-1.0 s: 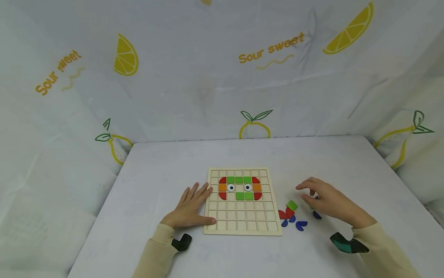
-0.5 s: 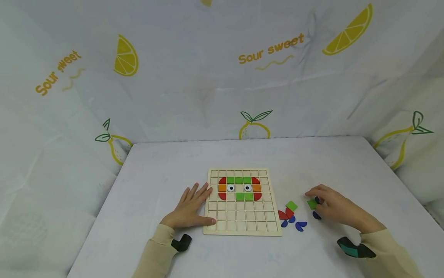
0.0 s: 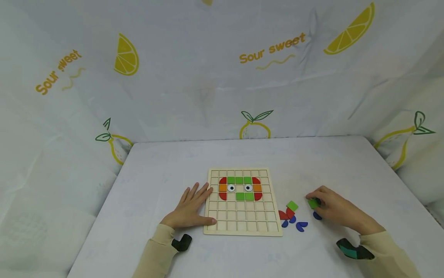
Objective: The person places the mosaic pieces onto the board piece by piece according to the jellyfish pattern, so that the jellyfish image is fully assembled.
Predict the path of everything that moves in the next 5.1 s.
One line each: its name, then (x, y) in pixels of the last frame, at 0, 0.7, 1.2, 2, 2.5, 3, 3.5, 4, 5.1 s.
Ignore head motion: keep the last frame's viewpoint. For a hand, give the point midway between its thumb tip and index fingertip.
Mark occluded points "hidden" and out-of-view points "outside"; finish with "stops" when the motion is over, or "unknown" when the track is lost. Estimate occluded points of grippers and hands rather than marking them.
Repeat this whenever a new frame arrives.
green square tile: (313, 203) (305, 193) (286, 181) (258, 171) (243, 176) (234, 187) (231, 192) (231, 194) (231, 196)
right hand: (316, 207) (308, 196) (290, 184) (263, 174) (247, 179) (237, 188) (233, 196) stops

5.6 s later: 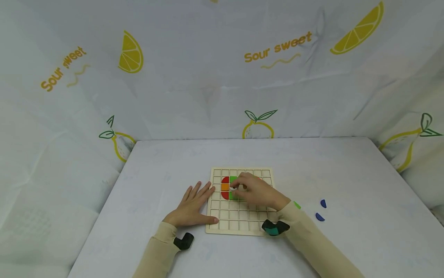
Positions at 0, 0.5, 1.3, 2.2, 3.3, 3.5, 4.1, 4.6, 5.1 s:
green square tile: (298, 205) (298, 205) (298, 205) (298, 205) (294, 201) (290, 196) (270, 180) (253, 182) (248, 191)
right hand: (236, 192) (248, 183) (280, 186) (299, 200) (298, 203) (297, 198) (278, 183) (261, 182) (252, 192)

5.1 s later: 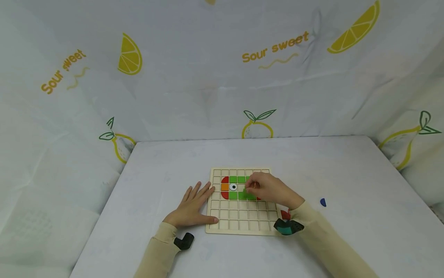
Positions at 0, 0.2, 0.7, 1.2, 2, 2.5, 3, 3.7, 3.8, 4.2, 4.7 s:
green square tile: (247, 191) (246, 196) (243, 203) stops
right hand: (252, 191) (250, 196) (247, 202) (247, 204) (244, 196) (240, 197) (249, 190) (289, 193) (292, 195) (296, 206) (297, 214)

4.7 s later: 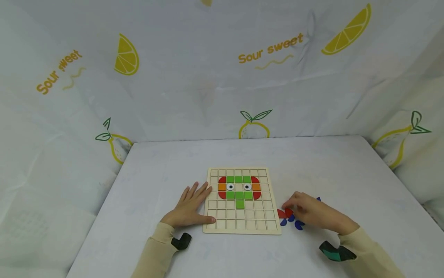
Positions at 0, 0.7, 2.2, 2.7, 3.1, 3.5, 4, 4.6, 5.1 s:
red quarter-circle tile: (289, 212) (287, 204) (254, 183) (249, 191) (248, 199) (248, 204) stops
right hand: (293, 213) (293, 209) (260, 185) (255, 192) (254, 199) (253, 203) (253, 206) (267, 203) (285, 211)

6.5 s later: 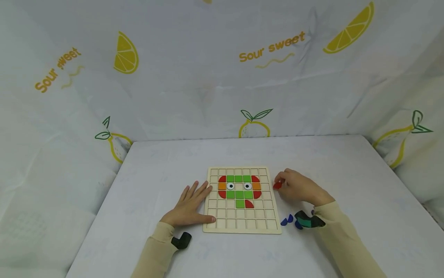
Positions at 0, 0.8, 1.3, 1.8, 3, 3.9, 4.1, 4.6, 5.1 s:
red quarter-circle tile: (277, 185) (242, 190) (230, 198) (230, 203) stops
right hand: (282, 189) (247, 193) (234, 203) (234, 207) (235, 206) (253, 191) (265, 193) (296, 195) (324, 195)

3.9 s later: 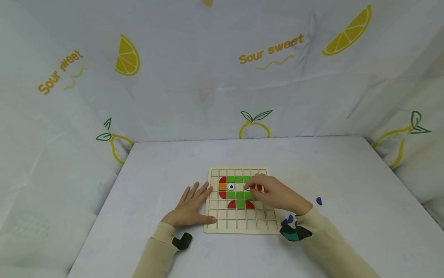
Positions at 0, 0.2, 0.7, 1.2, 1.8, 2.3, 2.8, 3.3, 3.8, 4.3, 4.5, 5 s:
blue semicircle tile: (319, 201) (319, 201) (319, 201) (319, 201) (319, 201) (319, 201) (306, 201) (284, 195) (269, 195) (258, 198) (253, 203) (251, 214)
right hand: (253, 192) (265, 193) (296, 195) (323, 196) (326, 202) (325, 205) (314, 204) (291, 197) (275, 196) (264, 200) (261, 205) (257, 215)

